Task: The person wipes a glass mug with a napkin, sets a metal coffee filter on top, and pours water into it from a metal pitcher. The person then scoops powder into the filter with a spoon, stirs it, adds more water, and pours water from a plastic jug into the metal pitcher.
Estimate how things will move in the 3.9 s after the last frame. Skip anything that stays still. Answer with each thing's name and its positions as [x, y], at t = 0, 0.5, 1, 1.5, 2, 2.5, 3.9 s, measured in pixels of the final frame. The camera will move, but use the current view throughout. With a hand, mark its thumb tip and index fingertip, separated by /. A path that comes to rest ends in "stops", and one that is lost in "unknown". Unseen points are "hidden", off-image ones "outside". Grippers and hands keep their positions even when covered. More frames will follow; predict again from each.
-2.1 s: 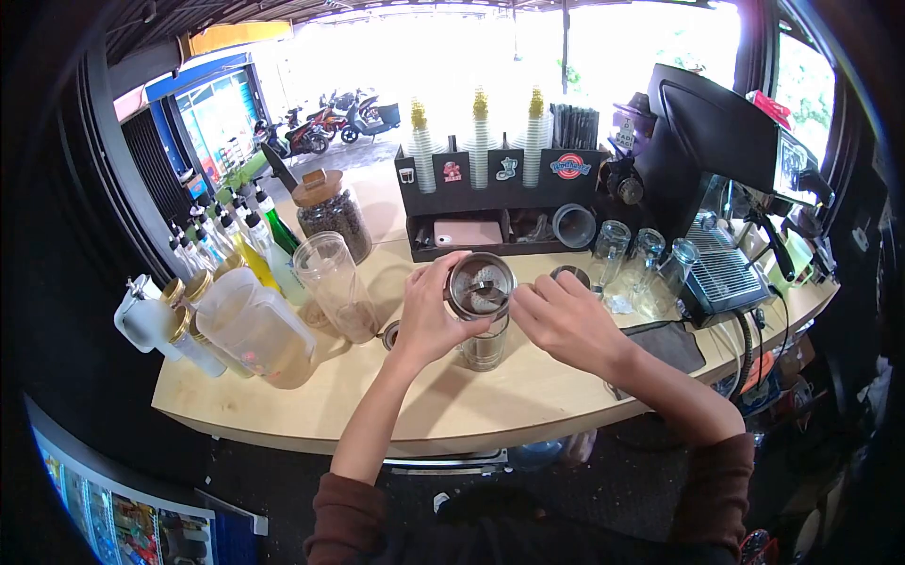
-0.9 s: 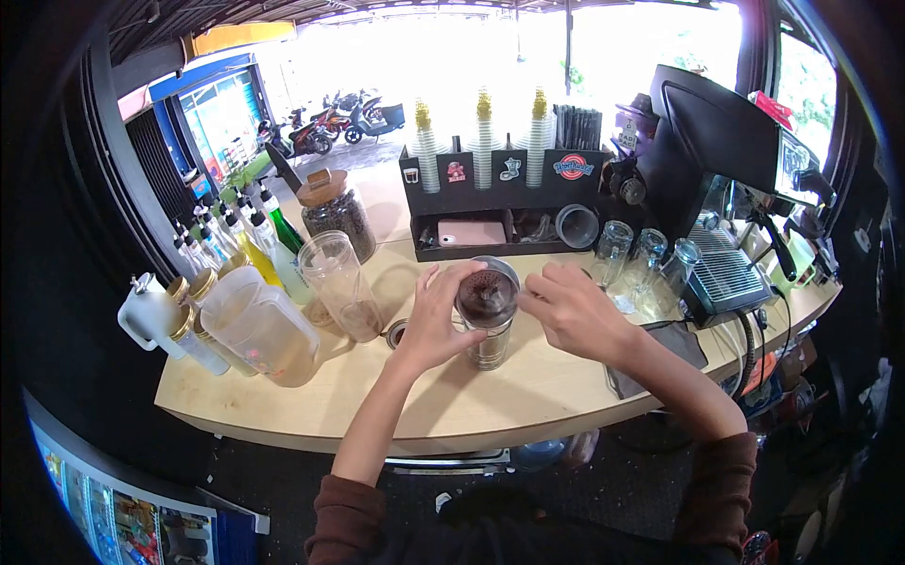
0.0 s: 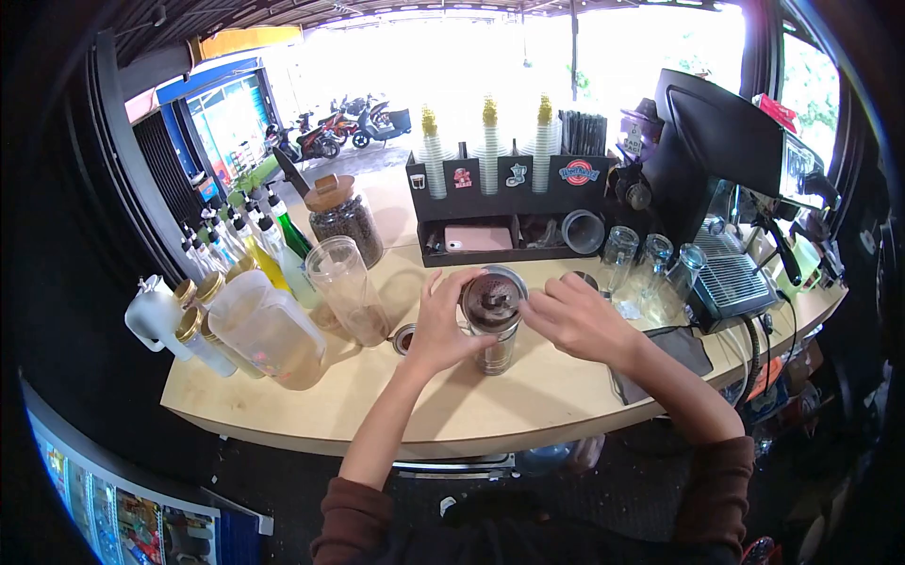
metal spoon: [515, 304] [515, 303] [515, 300] [504, 299] [516, 302] [565, 325] [551, 354]
left hand: [493, 340]/[482, 275] [492, 330]/[496, 260] [494, 329]/[491, 263] [479, 330]/[476, 265] [483, 330]/[477, 263] [491, 319]/[470, 257] [503, 334]/[478, 276]
right hand: [544, 326]/[538, 318] [549, 329]/[530, 309] [539, 317]/[521, 302] [540, 314]/[525, 302] [555, 308]/[543, 299] [593, 334]/[589, 328] [599, 276]/[606, 283]

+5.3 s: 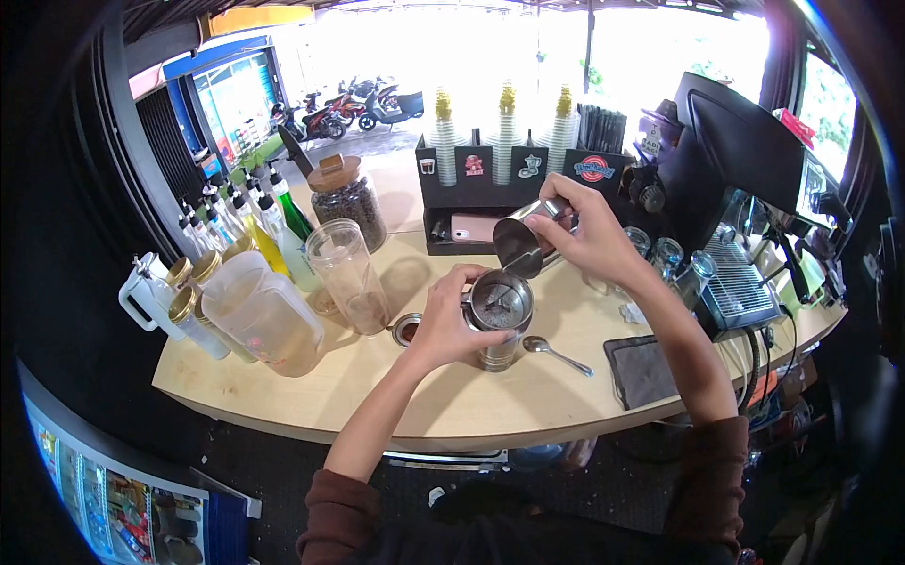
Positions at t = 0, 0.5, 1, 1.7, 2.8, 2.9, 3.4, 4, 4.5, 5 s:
metal coffee filter: [501, 304] [499, 301] [502, 297] [497, 281] [498, 298] stops
small metal pitcher: [529, 239] [535, 232] [539, 228] [590, 272] [577, 318] stops
tall clear plastic powder jar: [349, 278] [349, 278] [349, 278] [349, 278] [349, 278] [349, 278] [349, 278] [352, 278] [349, 341] [341, 337]
left hand: [506, 335]/[484, 272] [510, 326]/[486, 272] [512, 324]/[489, 267] [511, 311]/[484, 246] [513, 327]/[471, 260] [497, 333]/[456, 262] [353, 329]/[310, 301] [375, 308]/[321, 274] [379, 367]/[323, 321] [377, 373]/[316, 323]
right hand: [531, 221]/[553, 213] [538, 216]/[559, 203] [543, 213]/[565, 201] [605, 245]/[619, 251] [598, 300]/[600, 304] [604, 297]/[605, 297] [535, 322]/[544, 312] [408, 393]/[408, 381] [342, 375]/[341, 369] [355, 352]/[352, 334]

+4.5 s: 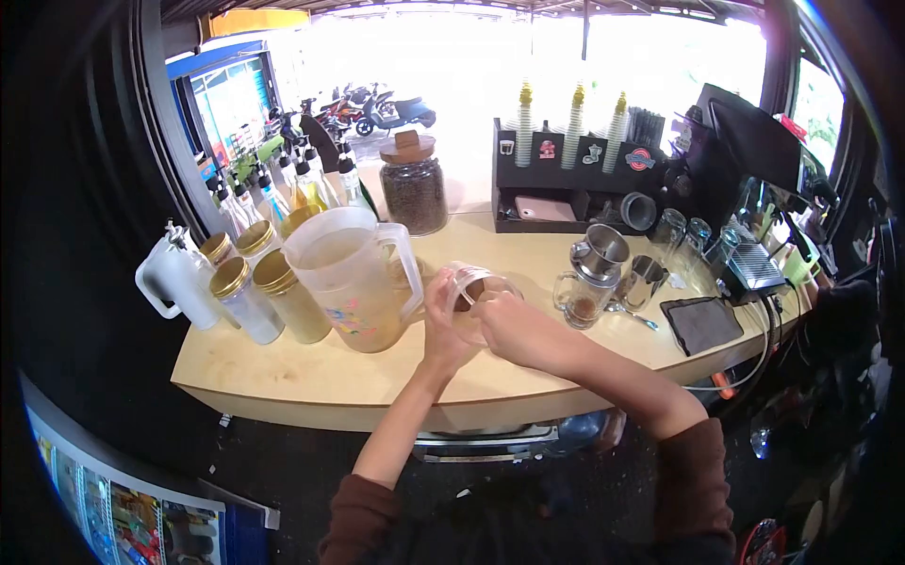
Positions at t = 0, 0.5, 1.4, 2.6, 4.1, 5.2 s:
tall clear plastic powder jar: [468, 297] [456, 294] [457, 297] [481, 284] [477, 276] [476, 277]
white plastic spoon: hidden hidden hidden [505, 285] [645, 229] [642, 228]
left hand: [499, 322]/[447, 274] [495, 329]/[434, 278] [492, 323]/[435, 276] [493, 322]/[447, 268] [515, 303]/[444, 278] [511, 307]/[444, 278]
right hand: [484, 322]/[478, 318] [461, 313]/[455, 296] [459, 317]/[461, 310] [543, 286]/[527, 285] [663, 239]/[654, 229] [659, 239]/[653, 227]

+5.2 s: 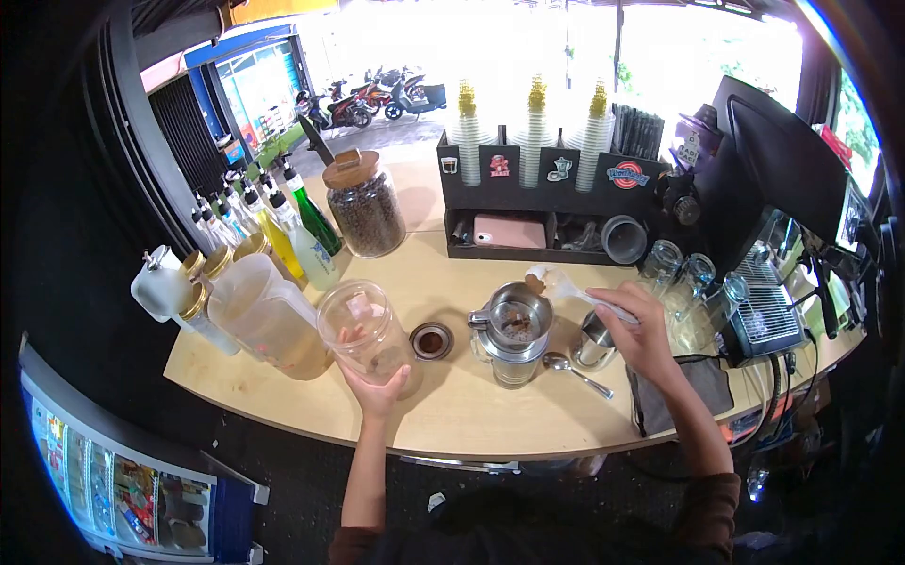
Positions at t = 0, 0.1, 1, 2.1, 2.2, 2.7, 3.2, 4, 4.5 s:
small metal pitcher: [594, 340] [594, 340] [594, 340] [594, 340] [594, 340] [594, 340] [594, 340] [609, 341] [610, 318]
tall clear plastic powder jar: [366, 335] [367, 334] [368, 334] [376, 332] [378, 332] [377, 304] stops
white plastic spoon: [577, 292] [576, 291] [564, 328] [380, 307] [364, 310] hidden hidden hidden hidden
left hand: [407, 367]/[343, 329] [408, 367]/[343, 330] [408, 367]/[342, 330] [408, 371]/[347, 338] [406, 370]/[347, 339] [402, 343]/[352, 316] [455, 364]/[412, 332] [526, 362]/[504, 305] [519, 363]/[507, 313]
right hand: [601, 310]/[593, 292] [600, 310]/[591, 294] [597, 349]/[588, 328] [418, 305]/[412, 294] [388, 299]/[386, 290] [483, 271]/[478, 254] [630, 327]/[630, 316] [632, 333]/[634, 341] [639, 299]/[653, 299]

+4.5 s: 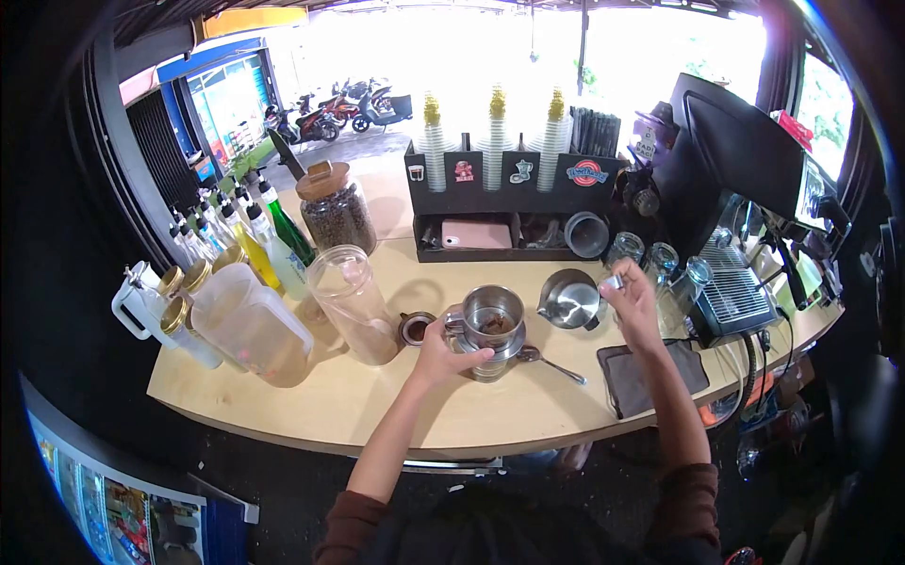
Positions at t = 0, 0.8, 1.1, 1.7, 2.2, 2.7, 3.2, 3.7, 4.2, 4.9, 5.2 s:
small metal pitcher: [571, 301] [503, 266] [498, 267] [499, 263] [494, 259] [498, 259] [498, 252] [505, 253] [532, 259] [572, 310] [578, 299]
right hand: [600, 284]/[614, 283] [534, 251]/[559, 245] [528, 249]/[552, 242] [526, 251]/[544, 241] [522, 249]/[539, 239] [527, 250]/[545, 238] [526, 243]/[543, 230] [534, 243]/[549, 229] [556, 243]/[575, 240] [601, 300]/[606, 300] [557, 372]/[561, 366]

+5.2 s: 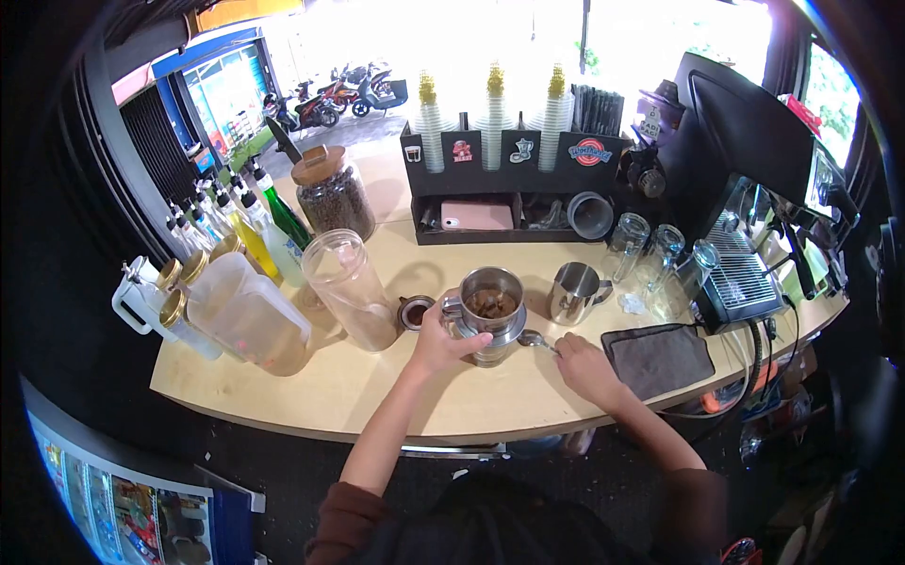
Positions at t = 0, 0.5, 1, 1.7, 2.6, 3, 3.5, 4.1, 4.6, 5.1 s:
metal spoon: [549, 346] [515, 286] [496, 291] [494, 294] [502, 298] [499, 296] [491, 301] [489, 305] stops
left hand: [490, 338]/[477, 294] [491, 339]/[476, 291] [493, 339]/[478, 291] [493, 340]/[479, 292] [512, 335]/[455, 295] [519, 328]/[454, 277] [510, 341]/[468, 281] [490, 353]/[478, 284] stops
right hand: [560, 357]/[564, 352] [561, 297]/[556, 284] [532, 298]/[524, 289] [524, 301]/[523, 299] [529, 299]/[520, 291] [525, 302]/[523, 292] [517, 301]/[512, 292] [517, 302]/[510, 298] stops

